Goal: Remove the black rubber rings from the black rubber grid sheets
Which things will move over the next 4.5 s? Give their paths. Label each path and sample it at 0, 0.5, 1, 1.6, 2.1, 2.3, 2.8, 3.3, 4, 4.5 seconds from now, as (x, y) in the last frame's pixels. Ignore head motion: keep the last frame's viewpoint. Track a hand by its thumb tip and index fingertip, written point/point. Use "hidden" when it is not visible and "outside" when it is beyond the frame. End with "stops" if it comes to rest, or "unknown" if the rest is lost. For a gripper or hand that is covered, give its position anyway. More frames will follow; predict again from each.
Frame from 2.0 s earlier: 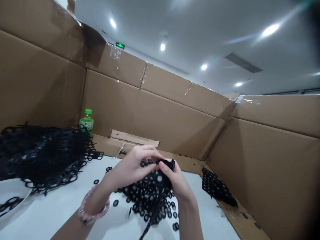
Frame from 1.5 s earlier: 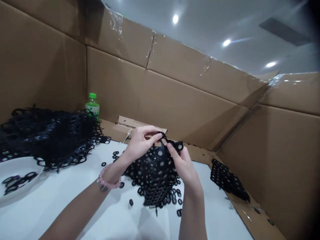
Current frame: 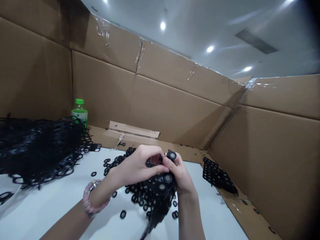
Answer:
black perforated rubber sheet: (162, 188) (164, 185) (188, 195) (176, 182) (157, 187) (157, 186) (161, 179) (164, 176) (171, 177) (175, 170)
small black rubber ring: hidden hidden hidden hidden hidden (163, 156) (133, 127) hidden hidden hidden
left hand: (167, 168)/(163, 165) (150, 139)/(148, 146) (152, 158)/(145, 163) (120, 134)/(121, 134) (166, 166)/(160, 160) (163, 158)/(162, 157) (137, 131)/(137, 133) (145, 140)/(142, 146) (143, 132)/(137, 144) (150, 148)/(147, 151)
right hand: (164, 157)/(163, 160) (176, 157)/(177, 169) (192, 157)/(192, 169) (185, 154)/(182, 163) (163, 155)/(166, 170) (165, 155)/(161, 168) (176, 163)/(167, 157) (178, 153)/(169, 148) (189, 153)/(183, 150) (189, 147)/(183, 147)

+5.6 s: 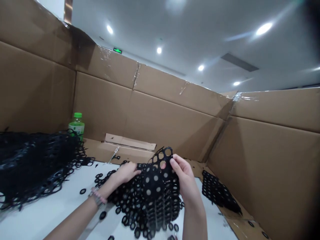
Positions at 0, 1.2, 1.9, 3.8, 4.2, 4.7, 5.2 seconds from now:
black perforated rubber sheet: (160, 187) (158, 193) (163, 196) (144, 195) (146, 194) (140, 199) (138, 196)
left hand: (139, 169)/(136, 173) (153, 164)/(150, 162) (142, 158)/(144, 159) (144, 162)/(141, 165) (150, 174)/(147, 176) (148, 170)/(151, 171) (151, 168)/(148, 179)
right hand: (172, 158)/(168, 165) (179, 160)/(173, 160) (170, 164)/(164, 163) (157, 164)/(159, 176) (155, 167)/(156, 179) (154, 168)/(151, 173) (155, 167)/(158, 170)

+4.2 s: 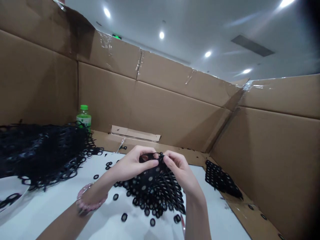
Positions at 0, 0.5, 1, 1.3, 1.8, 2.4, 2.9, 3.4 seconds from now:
black perforated rubber sheet: (156, 180) (151, 184) (149, 181) (150, 176) (138, 172) (144, 163) (155, 174) (157, 179)
left hand: (159, 162)/(156, 164) (158, 158)/(160, 159) (160, 156)/(157, 166) (154, 149)/(155, 155) (147, 142)/(144, 144) (148, 149)/(142, 151) (144, 167)/(131, 166) (155, 173)/(149, 179)
right hand: (165, 156)/(165, 167) (164, 157)/(160, 162) (164, 156)/(167, 158) (175, 152)/(178, 167) (156, 155)/(161, 166) (157, 183)/(151, 181) (168, 153)/(168, 169) (165, 163)/(162, 167)

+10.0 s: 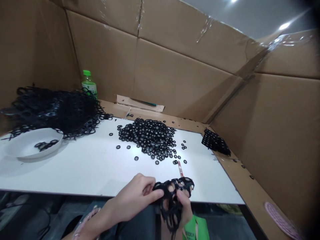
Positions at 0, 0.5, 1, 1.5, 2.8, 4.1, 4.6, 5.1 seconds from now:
black perforated rubber sheet: (171, 199) (160, 219) (158, 215) hidden (136, 214) (155, 229) (143, 224) (143, 211)
left hand: (162, 191)/(149, 197) (163, 201)/(150, 197) (151, 159)/(142, 171) (156, 139)/(153, 141) (142, 192)/(146, 184) (149, 198)/(154, 197) (149, 197)/(152, 187) (148, 194)/(143, 203)

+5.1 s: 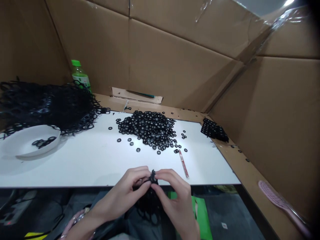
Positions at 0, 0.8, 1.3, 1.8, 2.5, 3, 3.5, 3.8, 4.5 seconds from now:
black perforated rubber sheet: (149, 197) (126, 201) (125, 192) (128, 189) (131, 185) (126, 186) (123, 191) (125, 184) (126, 179)
left hand: (153, 181)/(149, 189) (140, 172)/(136, 180) (133, 170)/(132, 166) unknown
right hand: (156, 186)/(152, 181) (157, 135)/(155, 127) (139, 175)/(140, 184) (168, 139)/(169, 148) (148, 149)/(151, 160) (132, 160)/(138, 168) (152, 134)/(156, 141) (153, 117)/(156, 123) (129, 182)/(138, 181)

